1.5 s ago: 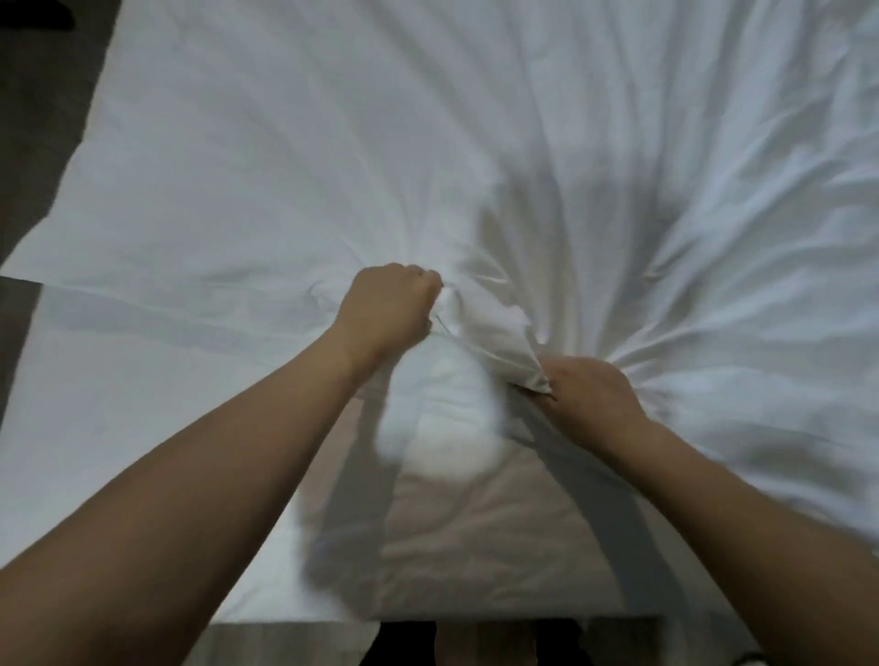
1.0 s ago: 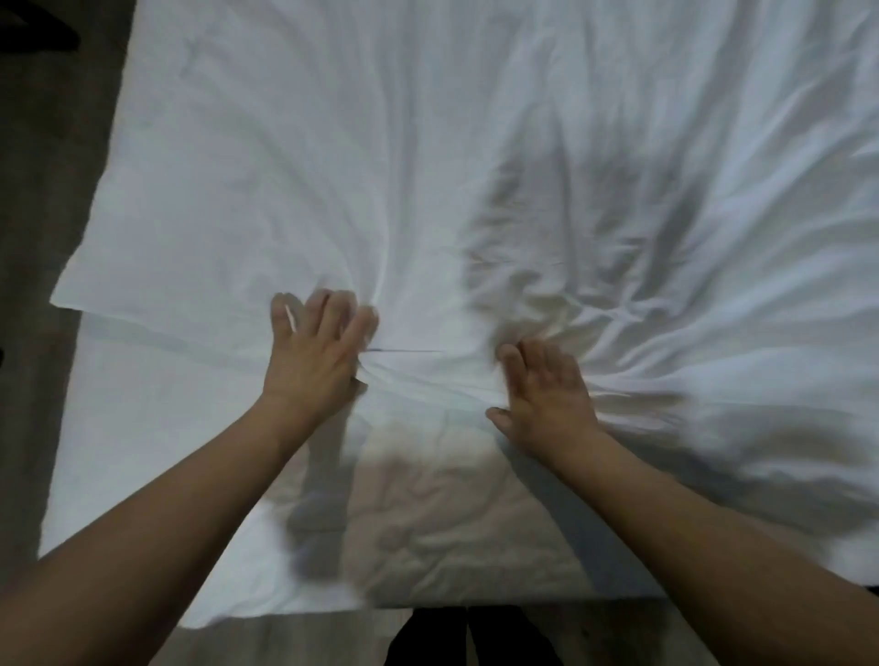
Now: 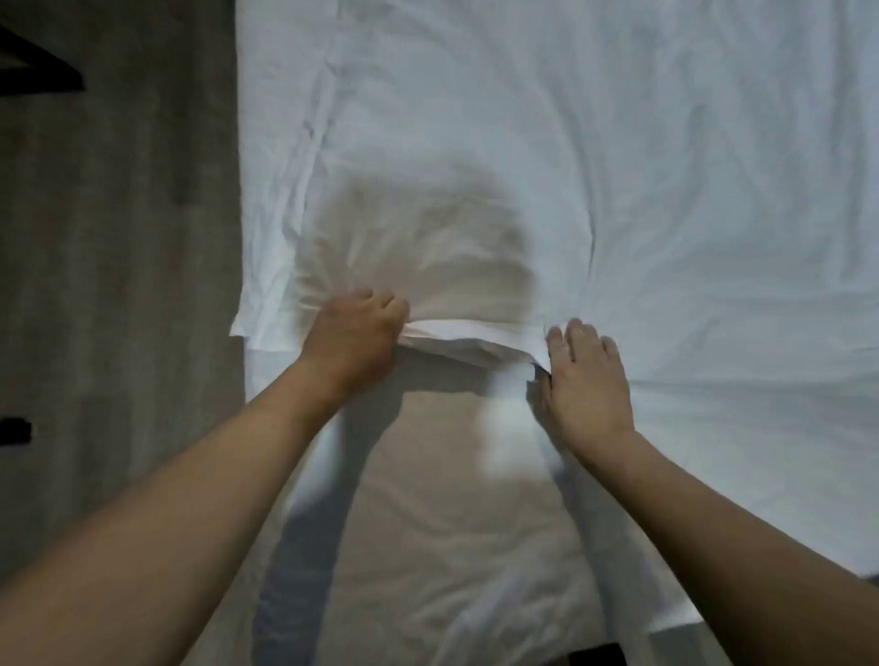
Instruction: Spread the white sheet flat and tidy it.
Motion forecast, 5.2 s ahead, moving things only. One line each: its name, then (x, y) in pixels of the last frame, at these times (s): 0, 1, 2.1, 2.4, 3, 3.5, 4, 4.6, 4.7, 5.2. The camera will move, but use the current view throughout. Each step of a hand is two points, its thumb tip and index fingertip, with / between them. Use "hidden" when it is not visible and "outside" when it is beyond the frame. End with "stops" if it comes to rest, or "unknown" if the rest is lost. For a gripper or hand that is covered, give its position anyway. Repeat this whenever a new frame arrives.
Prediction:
white sheet-covered duvet: (577, 178) (435, 113) (473, 5) outside outside outside outside outside outside outside
left hand: (372, 338)/(381, 332) (247, 169)/(262, 180) (352, 6)/outside outside outside outside outside outside outside outside
right hand: (540, 375)/(560, 343) (313, 370)/(337, 314) (317, 62)/(384, 77) (337, 18)/(385, 35) outside outside outside outside outside outside

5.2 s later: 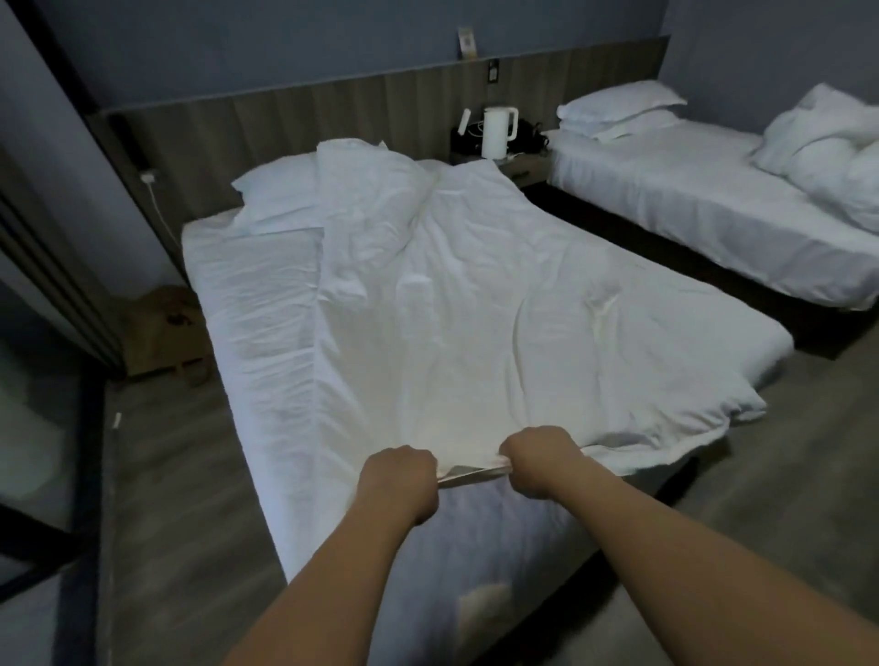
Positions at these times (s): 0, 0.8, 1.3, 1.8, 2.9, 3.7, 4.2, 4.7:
white sheet-covered duvet: (508, 323) (532, 362) (532, 362) (532, 362) (404, 249) (330, 209) (325, 240) (408, 356)
left hand: (414, 483)/(420, 480) (223, 430)/(239, 434) (168, 294)/(173, 300) (137, 211)/(146, 217) (327, 172)/(329, 179) (240, 105)/(238, 106) (252, 120)/(250, 118) (261, 264)/(270, 270)
right hand: (518, 465)/(511, 466) (291, 456)/(309, 419) (209, 322)/(234, 301) (179, 225)/(201, 216) (290, 205)/(306, 202) (251, 156)/(256, 160) (246, 199)/(270, 199) (222, 328)/(262, 331)

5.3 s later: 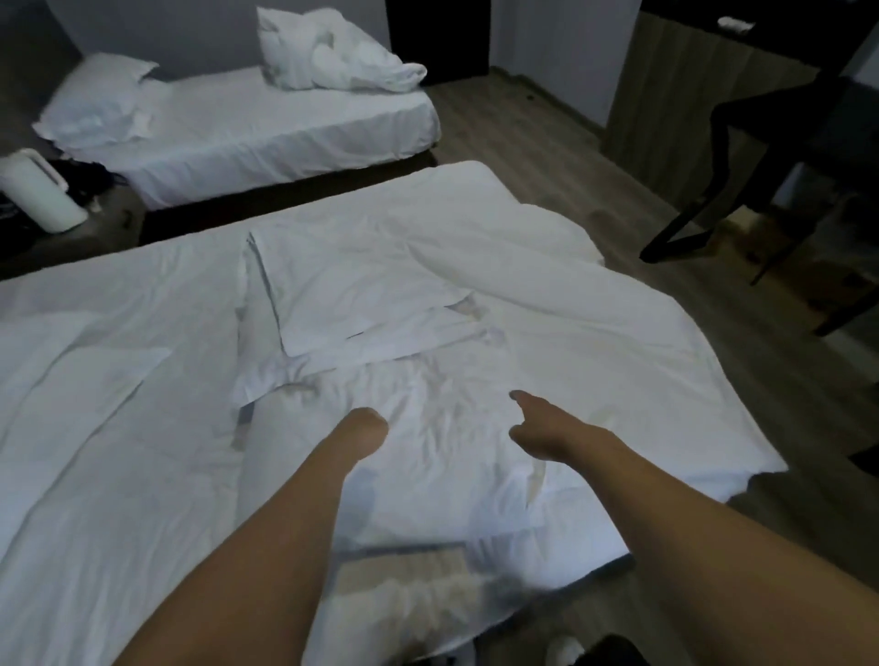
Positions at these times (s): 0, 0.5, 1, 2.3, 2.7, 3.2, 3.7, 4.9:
white sheet-covered duvet: (481, 357) (481, 357) (388, 335) (484, 306) (477, 308) (479, 298) (460, 326) (148, 438)
left hand: (378, 427)/(387, 433) (352, 371)/(335, 375) (275, 325)/(274, 333) (508, 304)/(487, 292) (507, 306)/(485, 292) (507, 306)/(486, 293) (485, 393)/(481, 385) outside
right hand: (524, 425)/(512, 388) (484, 335)/(475, 308) (368, 358)/(356, 303) (511, 280)/(508, 264) (509, 281)/(505, 265) (512, 279)/(509, 265) (497, 333)/(492, 313) (3, 532)/(23, 490)

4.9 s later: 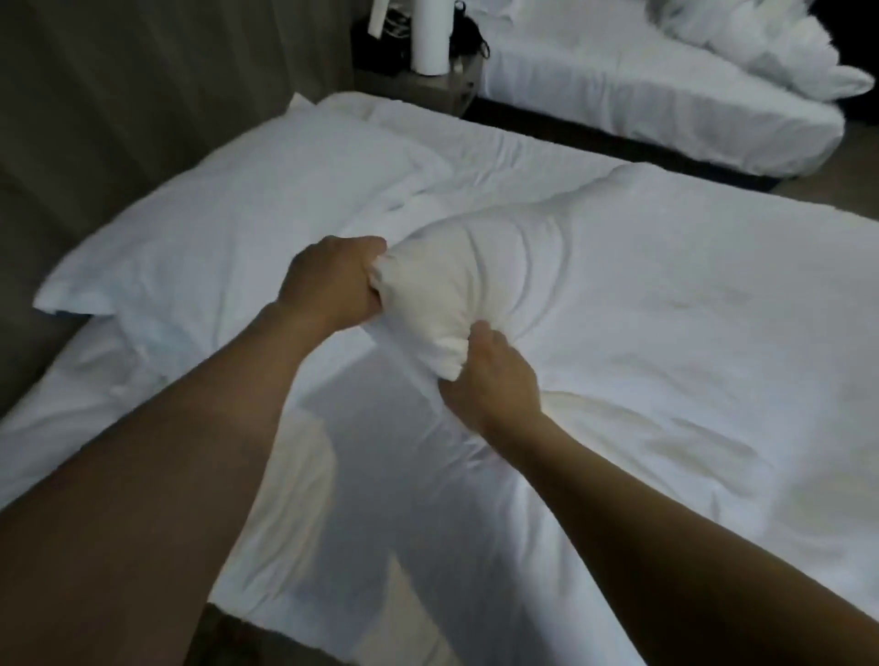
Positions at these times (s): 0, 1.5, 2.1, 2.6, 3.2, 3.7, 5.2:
white sheet-covered duvet: (646, 384) (584, 474) (708, 535) outside outside (865, 485) outside
left hand: (370, 286)/(370, 276) (501, 548)/(497, 509) (689, 638)/(672, 616) outside outside (855, 525)/(832, 492) outside
right hand: (439, 371)/(467, 338) (605, 575)/(626, 532) (699, 540)/(697, 541) outside outside outside outside

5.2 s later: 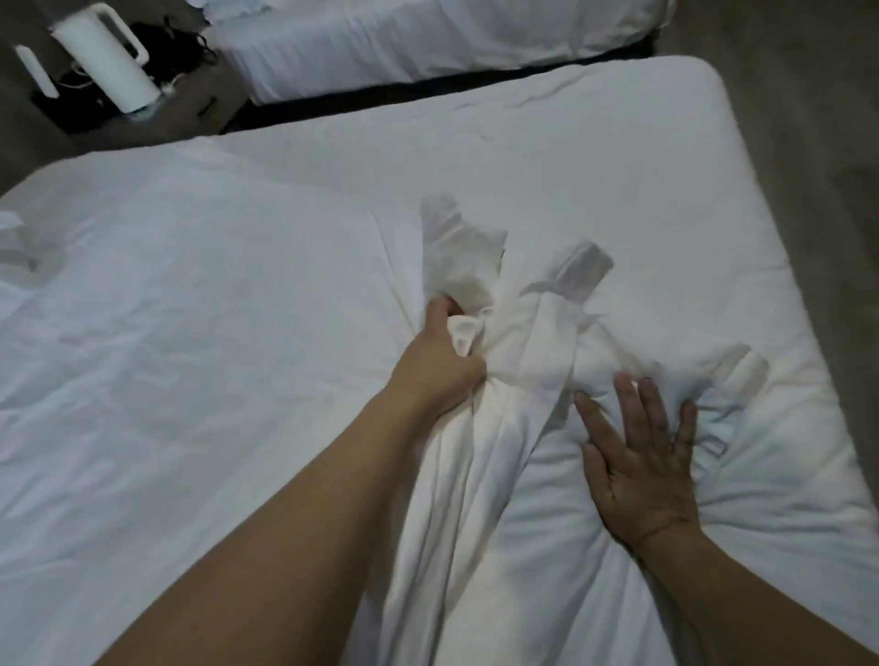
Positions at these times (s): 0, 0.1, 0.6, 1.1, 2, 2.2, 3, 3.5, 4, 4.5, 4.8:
white sheet-covered duvet: (371, 398) (380, 407) (309, 464) (288, 499) (182, 612) (268, 553) outside outside outside outside outside
left hand: (484, 364)/(469, 311) (501, 387)/(477, 299) (433, 612)/(444, 497) outside/(435, 611) outside outside outside outside outside outside outside
right hand: (588, 438)/(587, 389) (592, 437)/(589, 388) (586, 371)/(590, 370) (614, 348)/(588, 396) (625, 318)/(631, 329) (731, 503)/(715, 500) outside outside outside outside outside

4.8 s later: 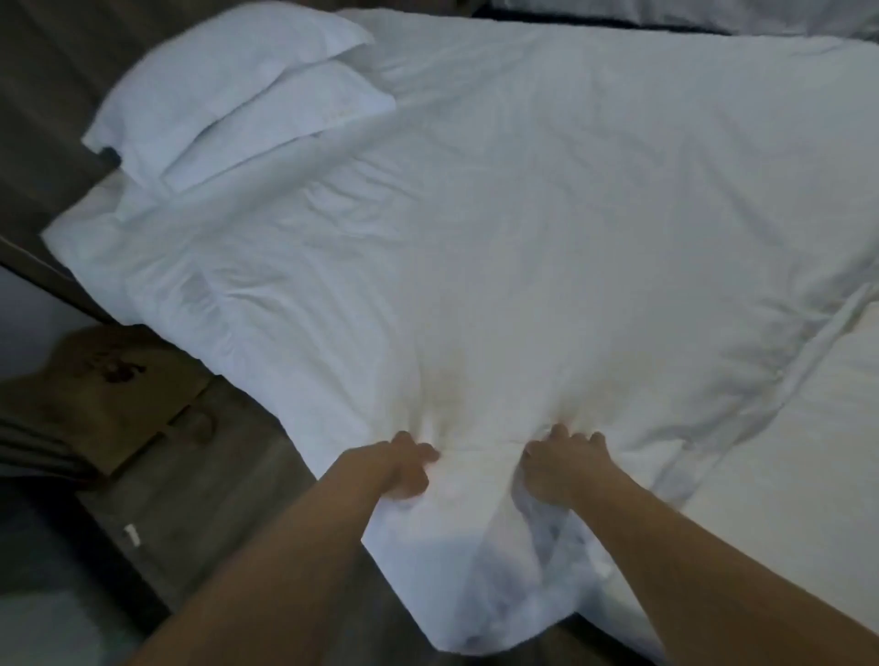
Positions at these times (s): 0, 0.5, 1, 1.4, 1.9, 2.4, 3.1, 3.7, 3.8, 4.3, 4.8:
white sheet-covered duvet: (522, 275) (431, 256) (487, 231) (556, 182) (574, 169) (575, 159) (560, 151) (541, 191) (538, 201) (483, 258) (483, 258)
left hand: (409, 478)/(431, 445) (314, 265)/(311, 245) (406, 184)/(410, 164) (527, 116)/(535, 97) (562, 90)/(558, 65) (563, 67)/(529, 78) (530, 133)/(540, 113) (525, 145)/(533, 125) (520, 146)/(525, 128) (421, 223)/(423, 224) (582, 220)/(589, 178)
right hand: (527, 468)/(531, 443) (376, 267)/(394, 240) (457, 206)/(483, 185) (551, 135)/(577, 120) (574, 130)/(601, 107) (582, 134)/(609, 113) (584, 135)/(609, 113) (541, 154)/(562, 145) (534, 188)/(555, 178) (531, 240)/(572, 223) (796, 320)/(851, 268)

